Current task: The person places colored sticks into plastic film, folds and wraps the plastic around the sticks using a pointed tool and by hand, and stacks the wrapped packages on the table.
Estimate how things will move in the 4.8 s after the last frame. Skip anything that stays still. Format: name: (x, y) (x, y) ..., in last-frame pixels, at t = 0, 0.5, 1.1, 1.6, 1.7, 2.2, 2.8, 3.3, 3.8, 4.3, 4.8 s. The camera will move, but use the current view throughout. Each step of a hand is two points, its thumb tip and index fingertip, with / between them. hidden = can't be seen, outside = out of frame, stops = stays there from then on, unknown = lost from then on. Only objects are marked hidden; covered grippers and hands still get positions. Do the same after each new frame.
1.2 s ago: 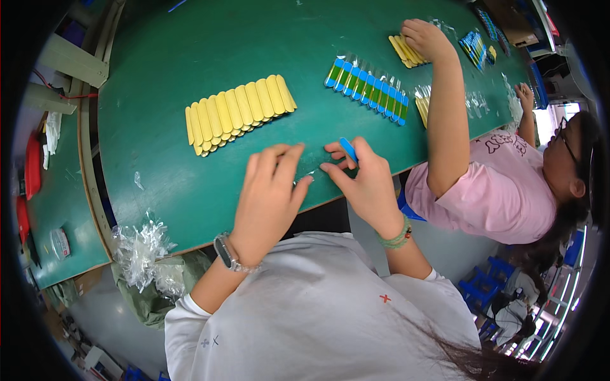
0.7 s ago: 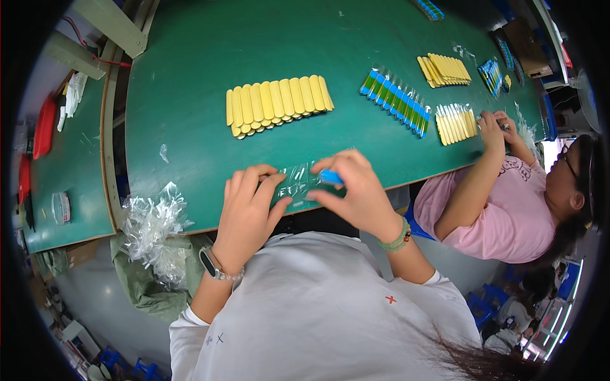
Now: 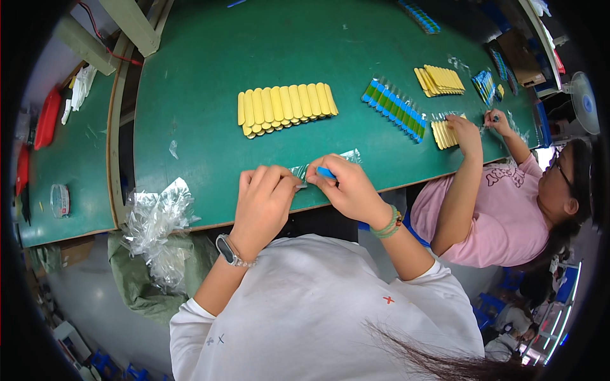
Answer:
blue-handled pointed tool: (326, 173) (388, 133) (225, 199) (262, 186) (253, 184) (291, 152) (255, 174) (396, 145) (411, 144) outside (424, 18)
clear plastic film strip: (313, 170) (351, 124) (123, 214) hidden hidden hidden hidden hidden hidden hidden hidden
bunch of crumpled clear plastic: (158, 217) (158, 217) (158, 217) (178, 205) (177, 204) (134, 232) (171, 267) (165, 263) stops
left hand: (295, 193)/(296, 184) (340, 135)/(346, 121) (132, 233)/(128, 217) (156, 204)/(150, 206) (162, 209)/(156, 214) (120, 244)/(119, 239) (181, 289)/(174, 290) (147, 267)/(138, 271) (121, 263)/(113, 266) (155, 222)/(140, 219) (218, 189)/(207, 191)
right hand: (315, 185)/(316, 178) (359, 130)/(373, 135) (210, 221)/(202, 204) (243, 190)/(261, 190) (238, 195)/(243, 195) (263, 159)/(283, 163) (237, 182)/(237, 181) (379, 134)/(383, 145) (400, 134)/(399, 145) (414, 8)/(417, 9) (415, 23)/(429, 26)

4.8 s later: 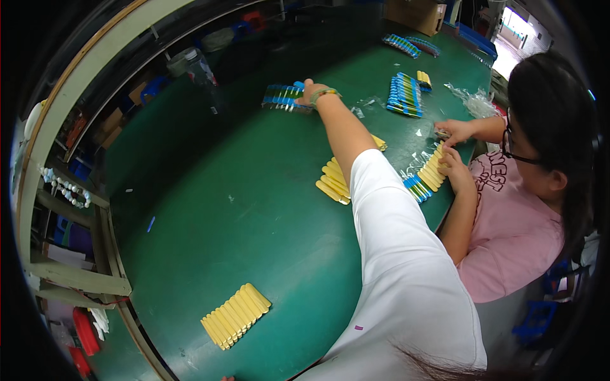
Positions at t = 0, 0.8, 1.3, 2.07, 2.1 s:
blue-handled pointed tool: (299, 86) (333, 161) (369, 259) (338, 274) (341, 273)
stack of wrapped blue-green sticks: (288, 97) (296, 241) (320, 267) (323, 259) (323, 259)
left hand: (230, 380)/(226, 380) (244, 378)/(233, 372) (336, 298)/(328, 280) (213, 301)/(224, 286) (201, 306)/(210, 292)
right hand: (295, 102)/(310, 87) (299, 263)/(330, 231) (348, 270)/(359, 262) (328, 286)/(346, 273) (329, 285)/(347, 273)

